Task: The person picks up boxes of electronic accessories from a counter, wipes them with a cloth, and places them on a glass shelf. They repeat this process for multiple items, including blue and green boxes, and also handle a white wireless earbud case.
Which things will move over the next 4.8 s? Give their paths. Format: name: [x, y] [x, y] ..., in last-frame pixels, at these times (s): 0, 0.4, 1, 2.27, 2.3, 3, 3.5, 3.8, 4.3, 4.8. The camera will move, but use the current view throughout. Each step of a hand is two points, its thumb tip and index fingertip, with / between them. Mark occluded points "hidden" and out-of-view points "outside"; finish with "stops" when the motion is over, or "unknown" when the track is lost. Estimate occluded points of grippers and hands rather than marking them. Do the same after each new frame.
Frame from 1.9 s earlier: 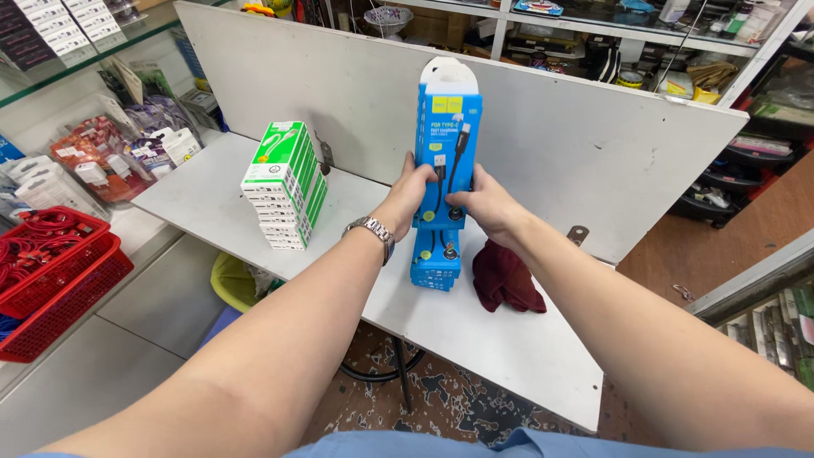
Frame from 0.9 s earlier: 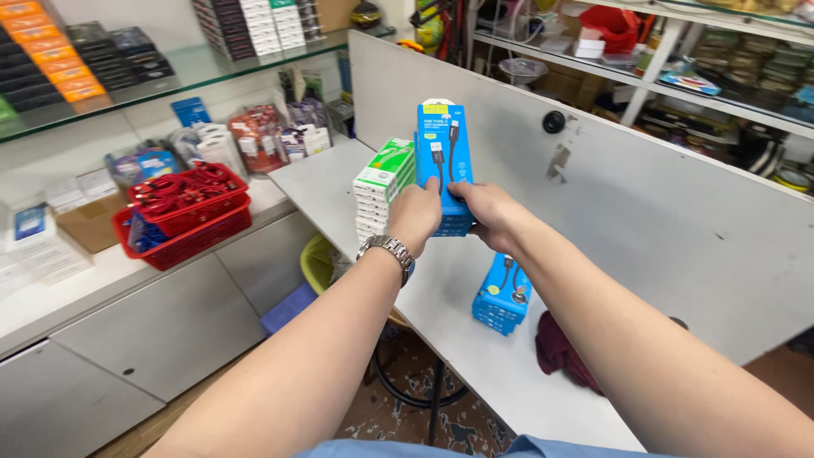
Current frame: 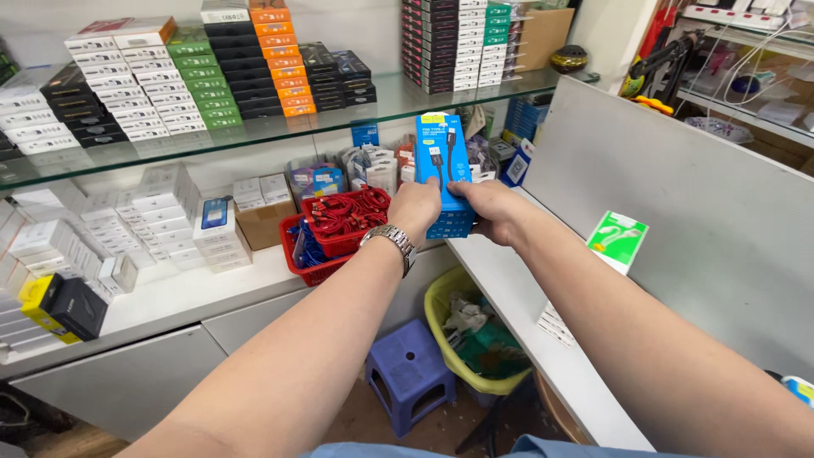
stack of blue cable boxes: [444, 168] [414, 122] [409, 78] [402, 67] [402, 67] [408, 77] [403, 72] stops
left hand: [433, 177]/[426, 199] [403, 126]/[404, 145] [412, 75]/[406, 96] [405, 70]/[388, 84] [405, 71]/[388, 84] [385, 54]/[400, 68] [417, 83]/[410, 85] [449, 93]/[450, 96] [481, 134]/[483, 140] [575, 196]/[578, 203]
right hand: [449, 184]/[446, 196] [422, 130]/[422, 142] [417, 73]/[424, 87] [425, 76]/[422, 81] [423, 75]/[421, 81] [436, 83]/[426, 96] [445, 79]/[440, 85] [462, 91]/[461, 95] [499, 135]/[499, 137] [591, 200]/[590, 201]

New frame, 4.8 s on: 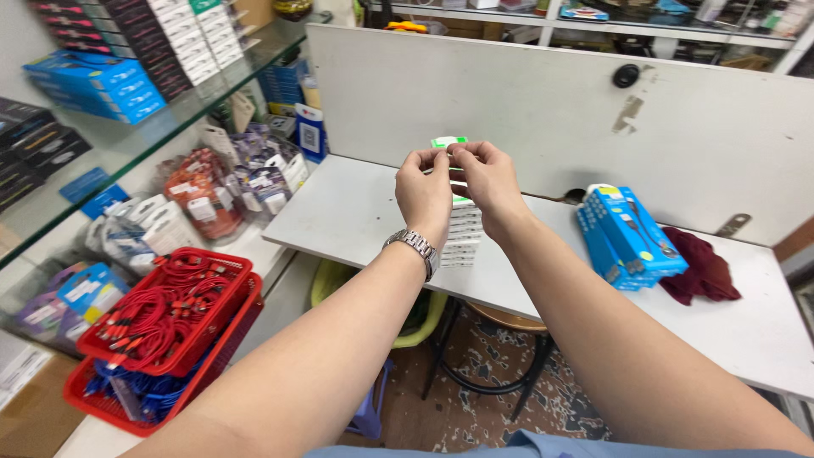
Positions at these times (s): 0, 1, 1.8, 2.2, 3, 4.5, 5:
stack of blue cable boxes: [633, 232] [617, 221] [651, 156] [615, 121] [327, 136] [75, 34] [66, 29]
left hand: [444, 153]/[446, 158] [613, 235]/[607, 242] [643, 149]/[641, 158] [600, 113]/[596, 121] [315, 140]/[320, 151] [81, 48]/[83, 81] [78, 45]/[74, 77]
right hand: [457, 149]/[452, 150] [637, 237]/[632, 250] [693, 166]/[664, 170] [652, 133]/[619, 142] [359, 140]/[350, 153] [139, 32]/[163, 43] [137, 58]/[126, 72]

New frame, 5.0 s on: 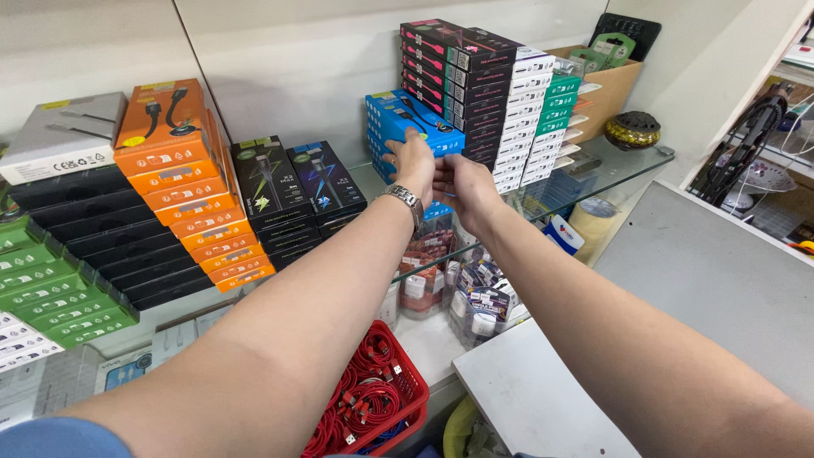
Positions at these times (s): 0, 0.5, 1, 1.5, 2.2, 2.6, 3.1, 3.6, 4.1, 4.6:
stack of blue cable boxes: [412, 125] [445, 172] stops
left hand: [408, 125]/[386, 142] [408, 142]/[387, 156] [501, 233]/[501, 231] [655, 358]/[651, 354] outside outside outside outside outside outside
right hand: [449, 158]/[432, 167] [462, 163]/[452, 177] [531, 233]/[518, 238] [698, 375]/[670, 361] outside unknown

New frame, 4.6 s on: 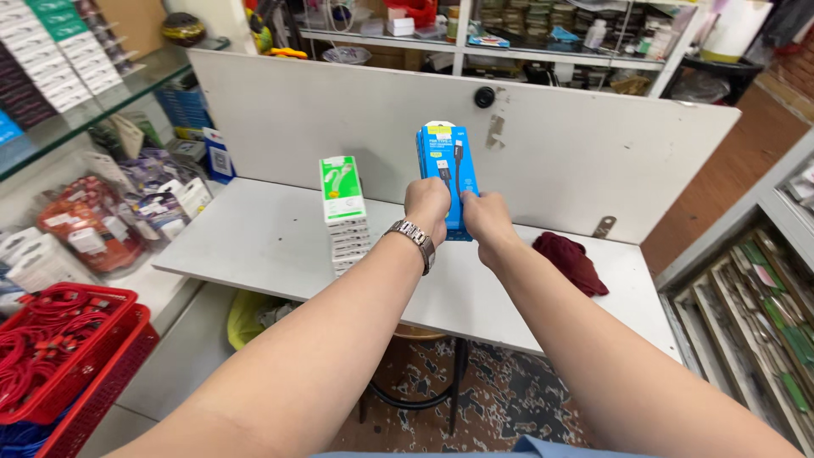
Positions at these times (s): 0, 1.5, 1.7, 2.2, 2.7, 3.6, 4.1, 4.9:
stack of blue cable boxes: [448, 176] outside outside outside outside stops
left hand: [435, 188]/[448, 191] outside outside outside outside [16, 118]/[27, 118] [171, 166]/[183, 168] [332, 200]/[347, 214]
right hand: [465, 194]/[459, 206] outside outside outside outside [41, 107]/[41, 112] [193, 157]/[194, 161] [355, 203]/[354, 214]

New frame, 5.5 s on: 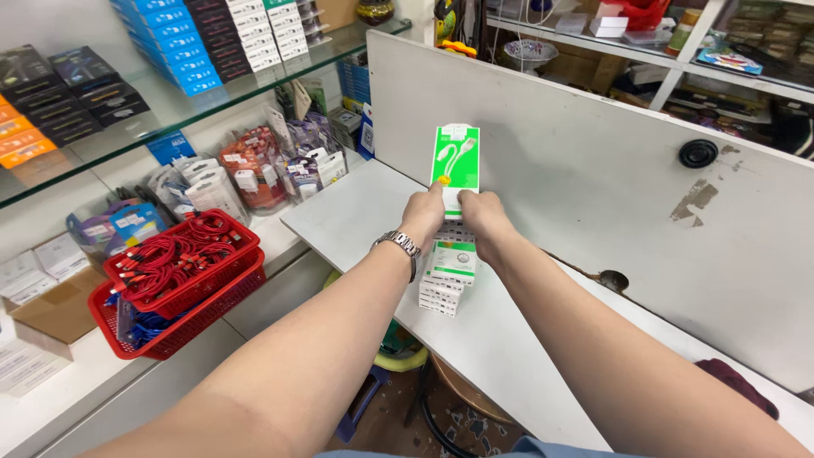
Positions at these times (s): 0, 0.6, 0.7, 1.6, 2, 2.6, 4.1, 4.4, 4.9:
stack of green and white cable boxes: [454, 173] [238, 112] [201, 101] [156, 66] [149, 66] [157, 74] [450, 214] [456, 252] [456, 252]
green and white cable box: hidden hidden hidden hidden hidden hidden hidden [467, 195] [615, 283]
left hand: [437, 183]/[445, 204] [232, 124]/[264, 138] [199, 111]/[231, 131] [167, 77]/[185, 93] [167, 83]/[183, 96] [171, 92]/[185, 106] [449, 204]/[456, 208] [462, 197]/[452, 202] [603, 250]/[611, 256]
right hand: [459, 191]/[450, 204] [270, 129]/[270, 137] [234, 113]/[234, 123] [185, 65]/[190, 77] [181, 68]/[188, 79] [189, 79]/[194, 91] [460, 207]/[466, 207] [475, 206]/[475, 205] [687, 371]/[723, 351]

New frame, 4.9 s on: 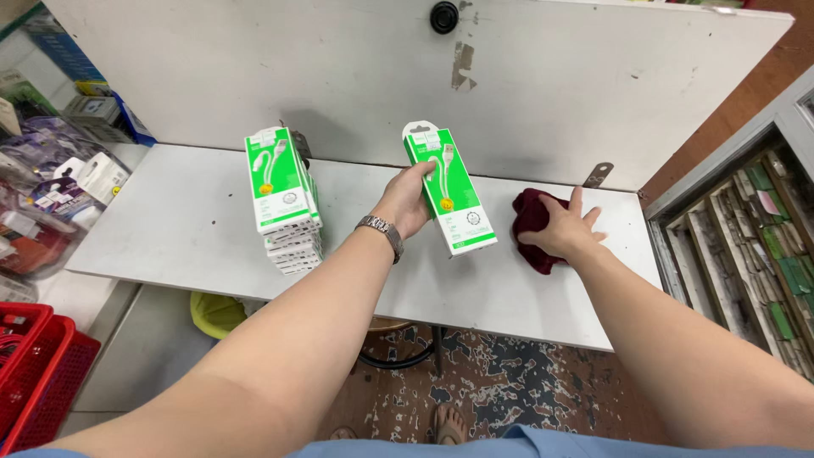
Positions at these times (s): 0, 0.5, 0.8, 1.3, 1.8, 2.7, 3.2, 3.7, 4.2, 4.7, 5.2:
green and white cable box: [449, 188] [411, 153] [395, 162] [412, 188] [399, 213] [388, 171] [404, 232] [404, 265] stops
green and white cable box: [276, 178] [276, 178] [276, 178] [276, 178] [276, 178] [276, 178] [276, 178] [276, 178] [319, 163] [313, 206] [311, 204]
dark red cloth: [539, 228] [446, 158] [480, 201] [455, 160] [448, 159] [458, 213] [500, 201] [411, 193] [352, 204] [350, 145] [356, 164]
left hand: [432, 161]/[443, 164] [405, 141]/[436, 144] [384, 122]/[385, 121] [415, 167]/[414, 146] [413, 173]/[420, 149] [354, 129]/[352, 124] [393, 195]/[376, 179] [333, 195]/[268, 168] [341, 194]/[276, 141] [330, 200]/[325, 182] [332, 199]/[329, 173]
right hand: [531, 232]/[550, 203] [435, 175]/[447, 148] [473, 169]/[477, 161] [447, 106]/[447, 105] [434, 116]/[434, 113] [449, 201]/[460, 184] [501, 167]/[509, 160] [413, 157]/[423, 154] [337, 164]/[355, 154] [334, 118]/[340, 81] [354, 128]/[358, 115]

